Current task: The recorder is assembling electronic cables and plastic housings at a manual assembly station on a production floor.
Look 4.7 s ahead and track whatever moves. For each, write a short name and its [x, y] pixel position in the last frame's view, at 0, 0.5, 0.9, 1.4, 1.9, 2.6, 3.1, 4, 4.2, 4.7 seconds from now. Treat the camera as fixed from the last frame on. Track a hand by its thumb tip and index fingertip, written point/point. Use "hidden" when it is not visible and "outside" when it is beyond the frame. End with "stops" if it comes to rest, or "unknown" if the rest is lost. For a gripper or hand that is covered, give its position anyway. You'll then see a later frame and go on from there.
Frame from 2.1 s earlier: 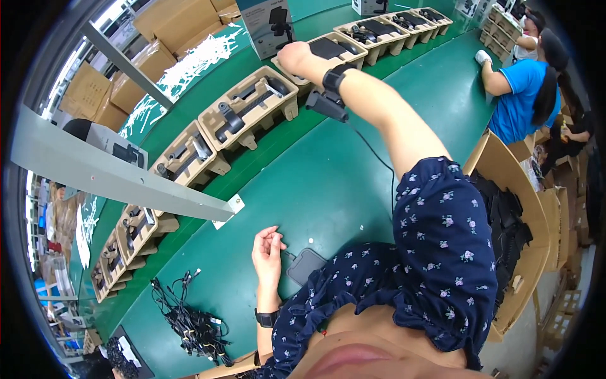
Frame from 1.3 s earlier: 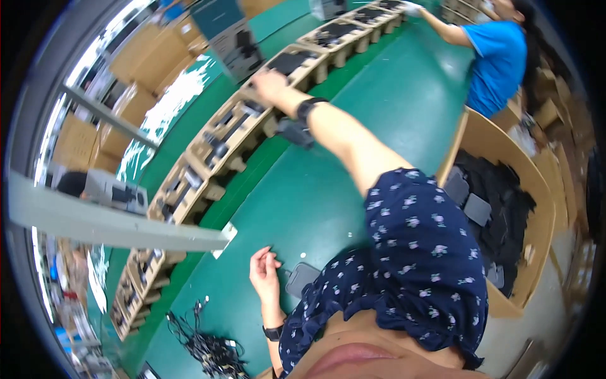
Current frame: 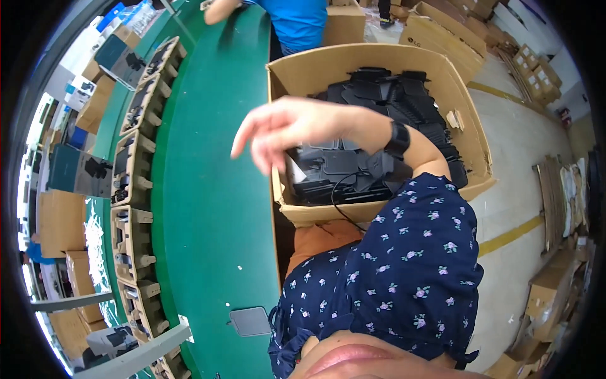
flat black plastic pad: hidden hidden hidden hidden hidden [337, 81] [276, 79] [215, 221] [214, 219] [134, 188]
flat black plastic pad: hidden hidden hidden hidden hidden hidden hidden [207, 249] [194, 255] [194, 255]
bunch of black cables: hidden outside [213, 298] [213, 289] [214, 295] [215, 298] [223, 302] [226, 376] [232, 378] [232, 378]
left hand: [244, 368]/outside outside [221, 309]/[202, 306] [225, 297]/[206, 293] [228, 296]/[208, 293] [231, 296]/[210, 294] [237, 303]/[215, 300] [229, 373]/outside [253, 330]/[231, 324] [244, 327]/[234, 322]
right hand: [262, 148]/[242, 153] [369, 84]/[370, 83] [331, 113]/[323, 94] [332, 118]/[326, 99] [337, 123]/[327, 108] [333, 72]/[331, 64] [275, 67]/[268, 58] [215, 223]/[187, 219] [239, 233]/[205, 235] [122, 185]/[118, 188]

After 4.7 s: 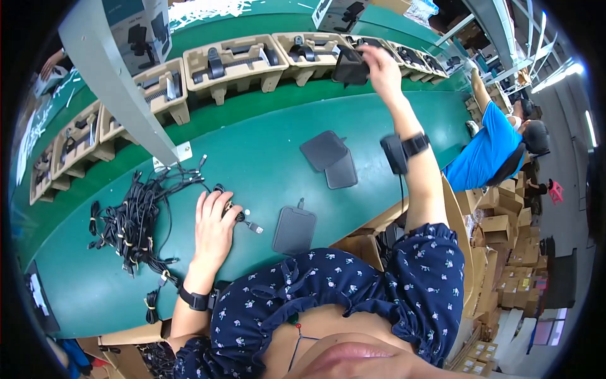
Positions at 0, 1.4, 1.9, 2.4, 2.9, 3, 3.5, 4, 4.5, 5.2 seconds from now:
flat black plastic pad: [351, 66] [343, 44] stops
coiled black USB cable: [225, 202] [206, 182] [199, 191] [226, 193] [338, 43] [340, 43] [324, 43] [311, 43] [307, 39] [315, 41]
left hand: [232, 220]/[238, 209] [210, 179]/[198, 167] [212, 180]/[235, 173] [223, 187]/[226, 184] [140, 230]/[114, 213] [135, 242]/[107, 226] [134, 244]/[123, 242] [126, 238]/[115, 236] [120, 251]/[110, 247] [108, 252]/[97, 244]
right hand: [365, 58]/[359, 52] [232, 169]/[213, 154] [221, 173]/[197, 152] [254, 178]/[232, 167] [342, 40]/[340, 36] [339, 35]/[339, 33] [313, 39]/[316, 39] [310, 48]/[311, 43] [309, 49]/[310, 47] [320, 64]/[322, 51]

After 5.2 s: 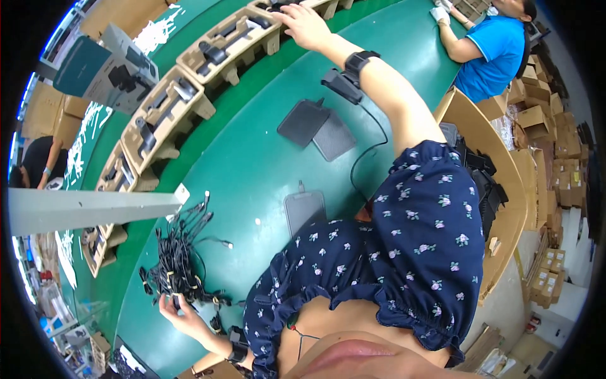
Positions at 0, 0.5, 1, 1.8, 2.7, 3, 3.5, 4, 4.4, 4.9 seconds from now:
flat black plastic pad: [303, 122] [297, 140] [238, 16] [206, 49] stops
coiled black USB cable: hidden [204, 238] [225, 219] [216, 234] [174, 244] [177, 232] [208, 242] [204, 47] [220, 41] [220, 42]
coiled black USB cable: hidden hidden hidden [181, 264] [181, 264] [181, 264] [181, 264] [194, 263] [174, 267] [174, 267]
left hand: [177, 295]/[165, 294] [202, 252]/[188, 244] [228, 226]/[219, 216] [225, 235]/[209, 225] [232, 265]/[223, 242] [210, 254]/[218, 252] [202, 255]/[195, 244] [203, 248]/[201, 243] [209, 250]/[205, 245] [209, 249]/[206, 244]
right hand: [288, 24]/[283, 11] [314, 146]/[285, 119] [248, 3]/outside [196, 119]/[186, 103] [164, 251]/[167, 253] [174, 250]/[176, 246] [214, 246]/[203, 236] [200, 49]/[209, 38] [221, 33]/[219, 31] [219, 35]/[223, 33]

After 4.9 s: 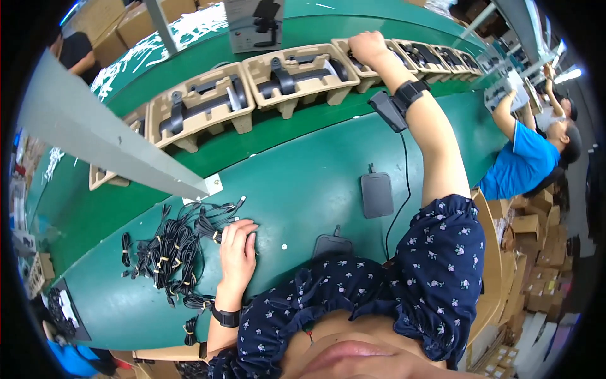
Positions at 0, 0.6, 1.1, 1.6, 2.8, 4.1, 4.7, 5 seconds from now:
flat black plastic pad: [376, 194] [376, 194] [376, 194] [376, 194] [376, 194] [391, 203] [379, 172] [382, 175]
coiled black USB cable: [210, 230] [210, 230] [210, 230] [210, 230] hidden [238, 226] [247, 233] [241, 233]
left hand: [255, 235]/[256, 228] [279, 230]/[279, 221] [277, 225]/[277, 218] [279, 229]/[279, 221] [274, 226]/[279, 221] [238, 244]/[245, 228] [244, 237]/[247, 229] [226, 240]/[229, 217]
right hand: [358, 49]/[359, 50] [371, 49]/[375, 45] [374, 48]/[378, 46] [385, 53]/[388, 53] [395, 56]/[392, 53] [382, 212]/[378, 167] [390, 168]/[398, 144] [387, 188]/[386, 155]

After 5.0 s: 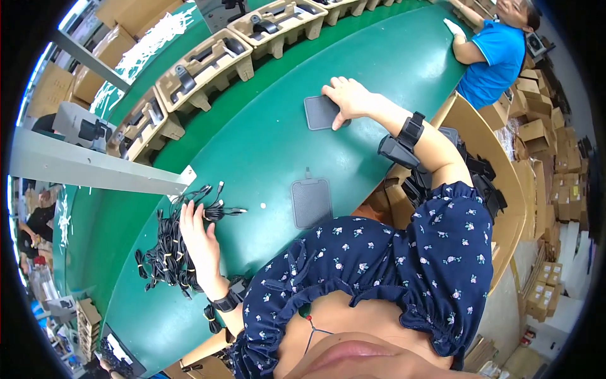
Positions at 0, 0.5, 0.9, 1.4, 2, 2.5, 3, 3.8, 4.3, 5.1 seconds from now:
flat black plastic pad: [324, 112] outside [283, 5] [297, 5] stops
coiled black USB cable: [212, 213] [244, 200] [239, 203] [219, 226] [203, 244] [212, 240] [192, 189] [253, 46] [279, 9] hidden
left hand: [210, 225]/[202, 205] [248, 211]/[239, 198] [236, 214]/[231, 202] [228, 223]/[215, 213] [195, 238]/[196, 222] [206, 242]/[223, 242] [211, 230]/[202, 217] [217, 232]/[216, 224] [227, 229]/[224, 221] [227, 222]/[223, 217]
right hand: [338, 122]/[325, 93] outside [294, 6]/[303, 1] [226, 234]/[205, 213] [206, 253]/[207, 230] [217, 238]/[212, 220] [212, 187]/[201, 176] [273, 2]/[277, 1] [276, 7]/[286, 3] [264, 37]/[251, 22]

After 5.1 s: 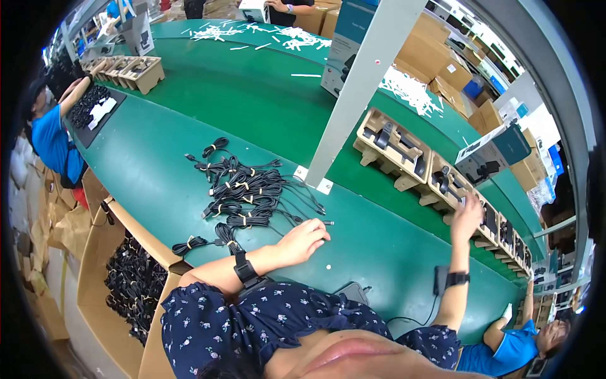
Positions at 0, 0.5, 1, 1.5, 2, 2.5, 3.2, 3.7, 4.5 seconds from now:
flat black plastic pad: [352, 293] [338, 289] [399, 257] [399, 260] [393, 254] [392, 258] [388, 257] [419, 251] [490, 202]
coiled black USB cable: [215, 146] [215, 146] [215, 146] [215, 146] [215, 146] [220, 151] [199, 158] [197, 162] [319, 232]
left hand: [324, 243]/[328, 239] [287, 236]/[296, 215] [314, 239]/[318, 232] [328, 252]/[336, 242] [256, 170]/[246, 158] [227, 167]/[215, 154] [196, 165]/[188, 157] [206, 164]/[198, 156] [308, 239]/[325, 223]
right hand: [461, 207]/[470, 194] [338, 299]/[343, 275] [411, 256]/[427, 240] [395, 281]/[411, 249] [390, 274]/[409, 245] [389, 269]/[409, 252] [390, 259]/[403, 243] [421, 247]/[425, 243] [493, 202]/[496, 204]

